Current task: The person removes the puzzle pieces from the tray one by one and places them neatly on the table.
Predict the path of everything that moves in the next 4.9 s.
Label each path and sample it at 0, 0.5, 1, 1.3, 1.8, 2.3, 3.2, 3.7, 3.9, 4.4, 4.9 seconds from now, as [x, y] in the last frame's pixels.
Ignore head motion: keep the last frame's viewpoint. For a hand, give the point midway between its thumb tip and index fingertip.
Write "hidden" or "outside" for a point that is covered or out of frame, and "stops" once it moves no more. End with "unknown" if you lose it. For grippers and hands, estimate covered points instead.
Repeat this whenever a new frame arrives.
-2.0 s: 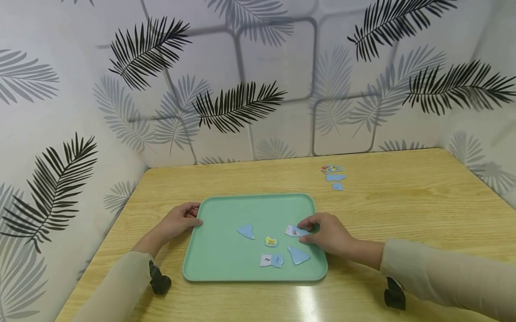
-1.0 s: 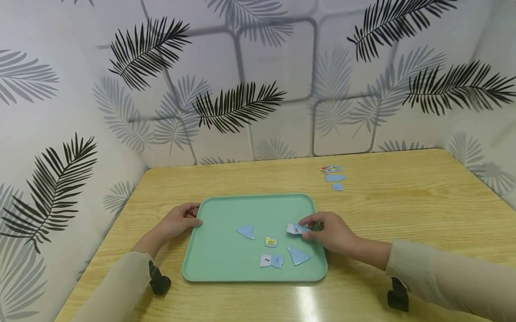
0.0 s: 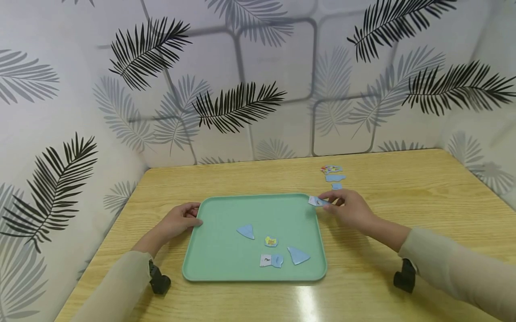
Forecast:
long white and blue puzzle piece: [319, 202] [334, 197] [342, 194] stops
right hand: [318, 199] [330, 194] [337, 191] [338, 192] [337, 193] [337, 193] [337, 193] [337, 194] [337, 194] [337, 190] [332, 186]

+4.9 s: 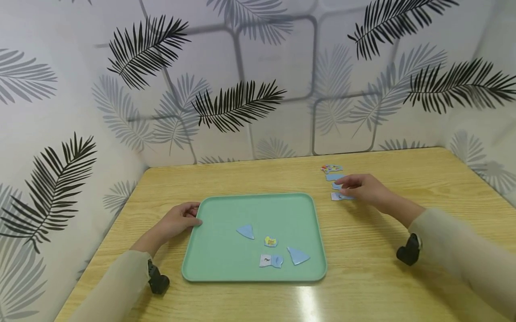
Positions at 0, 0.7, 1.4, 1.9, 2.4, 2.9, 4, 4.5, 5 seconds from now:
blue wedge-shaped puzzle piece: [298, 256] [298, 256] [298, 256] [298, 256] [298, 256] [299, 255] [296, 253] [297, 247] [305, 235]
right hand: [332, 185] [315, 197] [294, 220] [291, 239] [293, 245] [295, 246] [295, 244] [295, 239] [304, 228]

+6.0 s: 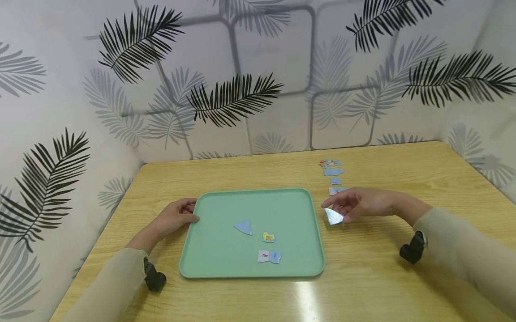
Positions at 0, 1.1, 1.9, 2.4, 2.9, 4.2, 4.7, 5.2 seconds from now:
blue wedge-shaped puzzle piece: [334, 216] [347, 210] [344, 203] [343, 203] [343, 202] hidden [343, 203] [343, 203]
right hand: [330, 210] [342, 203] [344, 198] [344, 197] [344, 196] [314, 197] [290, 205] [276, 216]

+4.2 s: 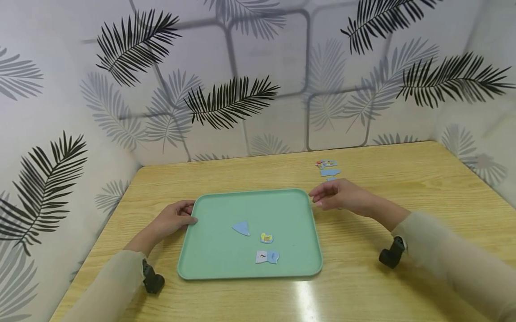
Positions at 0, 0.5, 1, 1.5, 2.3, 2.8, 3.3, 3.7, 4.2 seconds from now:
small yellow puzzle piece: [266, 238] [266, 238] [266, 238] [266, 238] [266, 237] [266, 238] [268, 234] [276, 229] [294, 220]
right hand: [311, 197] [287, 206] [274, 217] [268, 226] [266, 232] [266, 232] [267, 230] [275, 226] [291, 216]

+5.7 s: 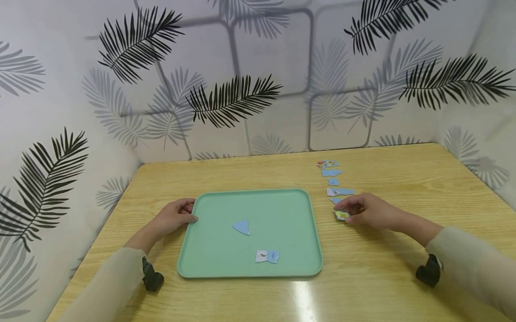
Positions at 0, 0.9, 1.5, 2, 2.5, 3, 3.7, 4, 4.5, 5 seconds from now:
right hand: [334, 211] [334, 214] [334, 213] [334, 213] [330, 210] [302, 214] [276, 235] [271, 241] [268, 248] [268, 252]

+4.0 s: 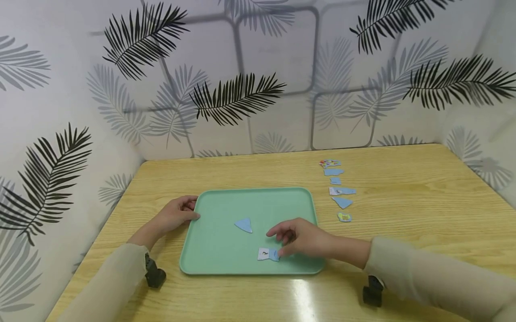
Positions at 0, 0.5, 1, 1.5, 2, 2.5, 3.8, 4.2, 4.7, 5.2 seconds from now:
short white and blue puzzle piece: [269, 254] [269, 254] [269, 254] [270, 254] [269, 253] [279, 245] [326, 219] [340, 222] [349, 226] [350, 229]
right hand: [273, 239] [271, 246] [270, 250] [270, 250] [270, 246] [278, 239] [322, 216] [334, 218] [342, 221] [343, 224]

